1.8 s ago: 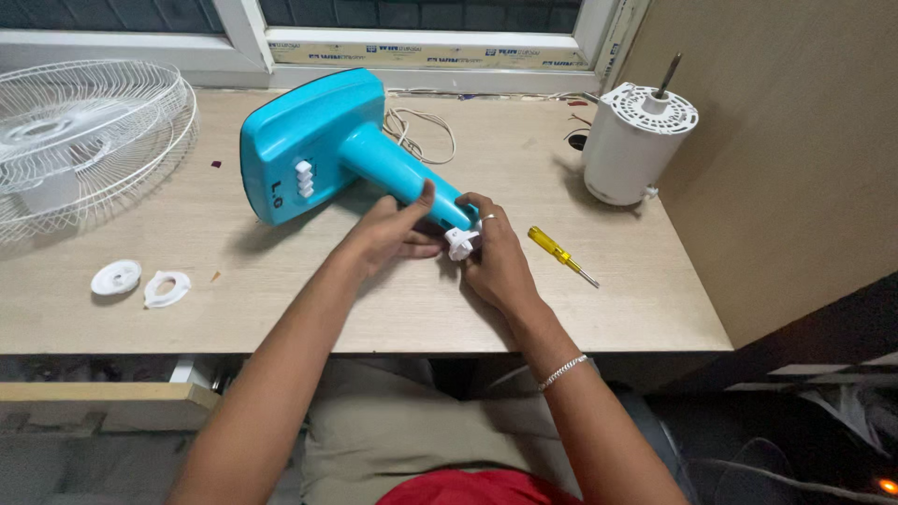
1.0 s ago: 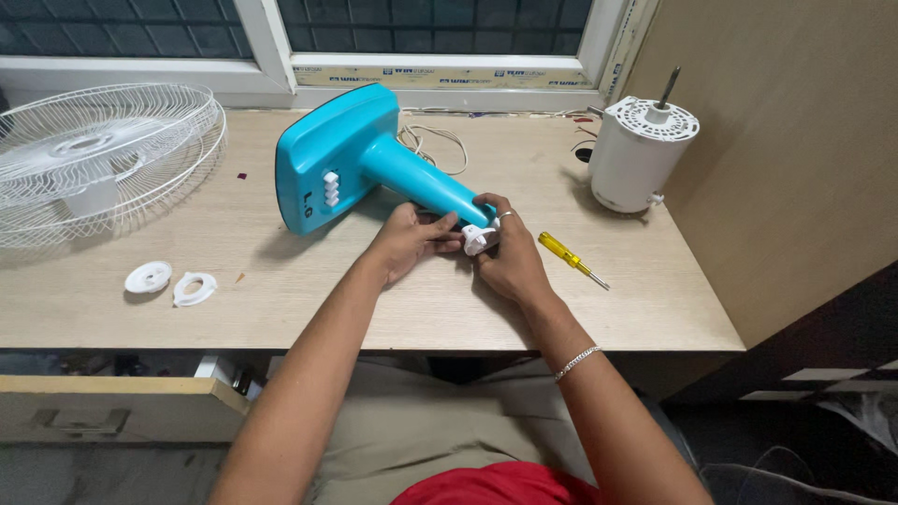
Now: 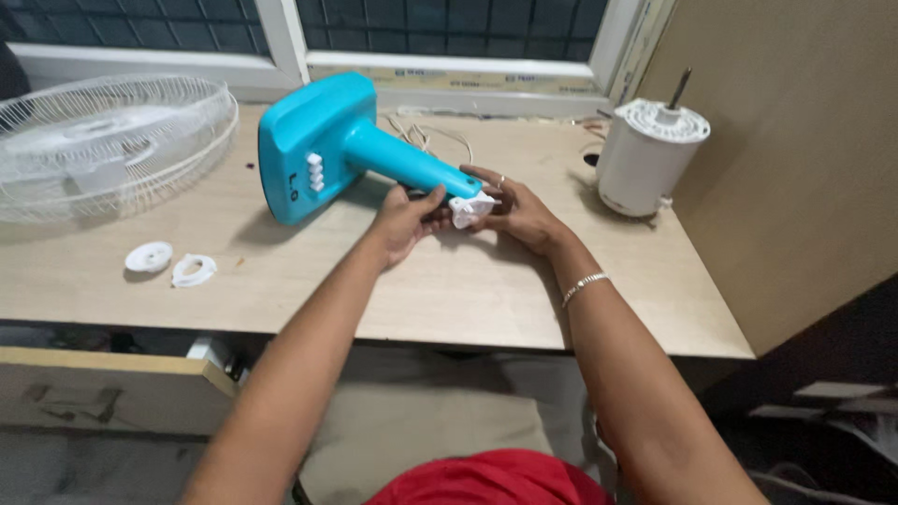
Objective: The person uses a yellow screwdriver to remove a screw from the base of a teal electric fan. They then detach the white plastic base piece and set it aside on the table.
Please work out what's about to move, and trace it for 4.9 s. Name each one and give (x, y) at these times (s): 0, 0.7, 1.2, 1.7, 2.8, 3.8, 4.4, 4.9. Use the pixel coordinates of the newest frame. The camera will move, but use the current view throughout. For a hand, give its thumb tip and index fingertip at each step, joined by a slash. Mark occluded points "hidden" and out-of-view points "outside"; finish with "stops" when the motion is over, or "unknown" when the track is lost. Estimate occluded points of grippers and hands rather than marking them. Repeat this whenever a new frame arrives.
teal fan base with white neck joint: (351, 144) (350, 123) (345, 127) (338, 125) (335, 89) (418, 70) (504, 111) (508, 149)
yellow screwdriver: (575, 250) (575, 250) (575, 250) (575, 250) hidden (502, 185) (489, 174) (503, 178)
left hand: (442, 187)/(445, 188) (445, 174)/(440, 172) (445, 171)/(438, 174) (443, 172)/(429, 167) (447, 185)/(416, 140) (456, 205)/(433, 148) (452, 213)/(456, 168) (443, 209)/(436, 167)
right hand: (472, 229)/(460, 169) (470, 213)/(465, 166) (462, 191)/(472, 164) (468, 192)/(466, 171) (496, 182)/(521, 180) (491, 141)/(482, 160) (469, 168)/(470, 173) (474, 168)/(486, 190)

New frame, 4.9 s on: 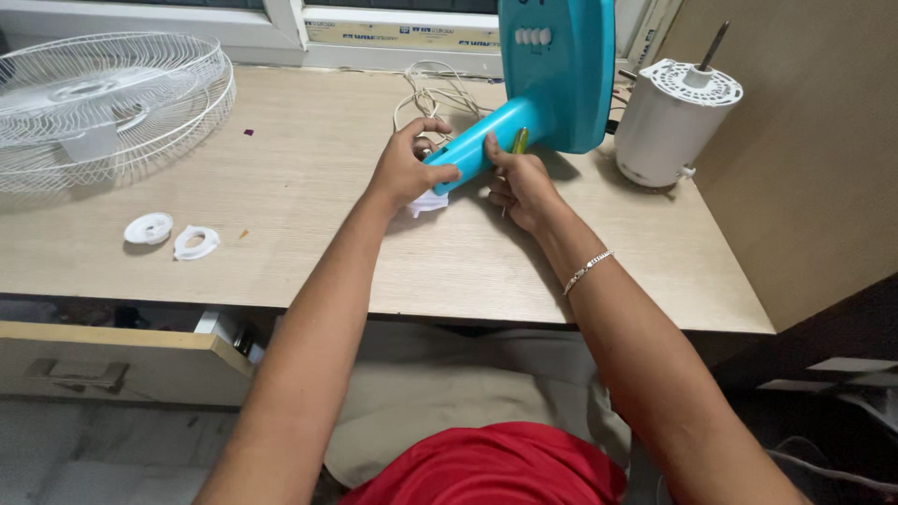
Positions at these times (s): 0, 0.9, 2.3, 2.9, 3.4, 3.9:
teal fan base with white neck joint: (528, 112) (494, 103) (473, 86) (475, 77) stops
yellow screwdriver: (518, 146) (477, 158) (495, 121) (461, 122) (446, 127) (440, 128)
left hand: (454, 178)/(448, 134) (413, 162)/(409, 139) (412, 143)/(419, 155) (425, 171)/(427, 152) (432, 184)/(435, 157) (426, 158)/(429, 138)
right hand: (488, 135)/(499, 159) (455, 162)/(470, 177) (499, 92)/(504, 90) (446, 122)/(467, 100) (431, 141)/(437, 90) (432, 139)/(433, 91)

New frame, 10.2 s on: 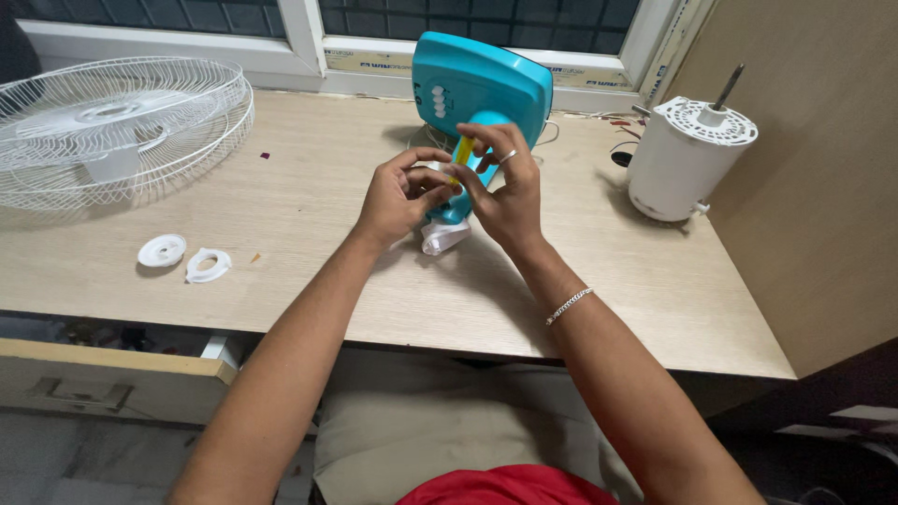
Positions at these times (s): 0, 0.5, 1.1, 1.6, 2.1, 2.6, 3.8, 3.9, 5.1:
yellow screwdriver: (462, 160) (458, 160) (457, 159) (458, 159) (460, 160) (463, 159) (461, 163) (458, 162) (505, 167)
left hand: (453, 190)/(452, 157) (451, 194)/(454, 154) (449, 188)/(453, 159) (451, 192)/(449, 157) (453, 192)/(453, 158) (451, 189)/(454, 161) (453, 197)/(449, 166) (454, 198)/(448, 165) (454, 199)/(444, 188)
right hand: (452, 163)/(458, 125) (457, 165)/(460, 120) (451, 166)/(455, 125) (450, 169)/(458, 128) (451, 167)/(459, 130) (452, 164)/(462, 127) (453, 165)/(461, 126) (454, 166)/(458, 125) (505, 151)/(515, 129)

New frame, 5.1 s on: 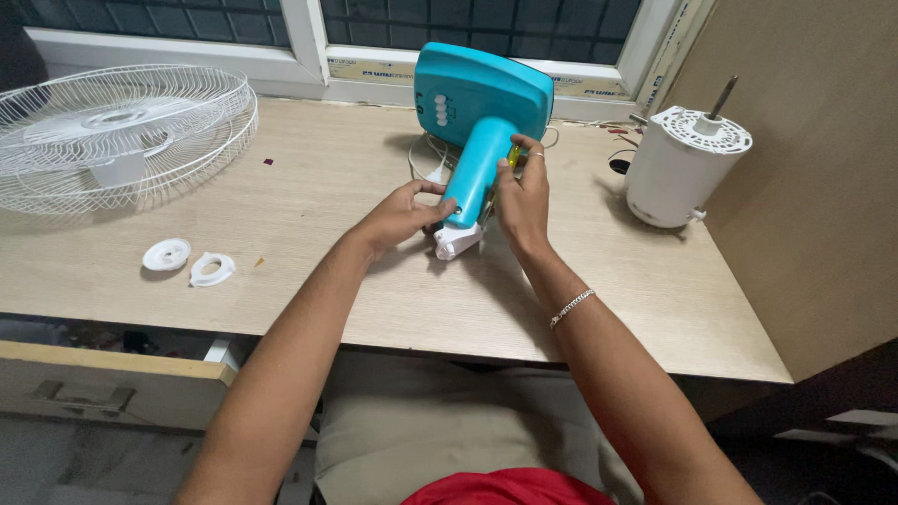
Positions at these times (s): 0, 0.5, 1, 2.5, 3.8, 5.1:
yellow screwdriver: (505, 174) (482, 160) (473, 166) (461, 170) stops
right hand: (504, 159)/(515, 137) (469, 160)/(498, 122) (455, 170)/(480, 132) (453, 179)/(454, 132) (463, 170)/(460, 125) (459, 170)/(462, 130)

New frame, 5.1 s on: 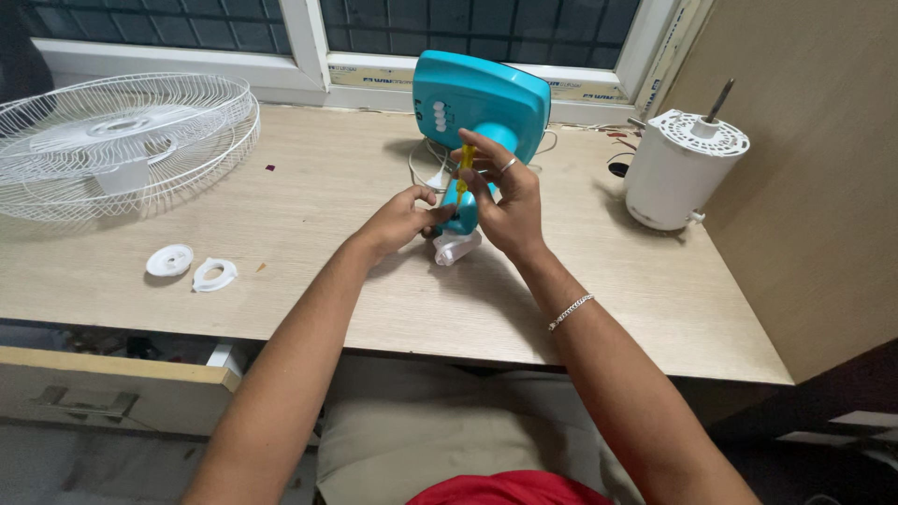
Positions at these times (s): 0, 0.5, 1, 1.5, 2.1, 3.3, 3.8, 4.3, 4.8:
yellow screwdriver: (463, 173) (463, 171) (462, 174) (461, 173) (473, 166) (467, 173) (480, 169) (489, 176) (492, 182)
right hand: (458, 174)/(461, 134) (451, 183)/(458, 142) (452, 182)/(456, 141) (460, 176)/(457, 139) (469, 170)/(472, 128) (457, 177)/(469, 144) (479, 160)/(497, 133) (493, 161)/(514, 143) (493, 166)/(513, 155)

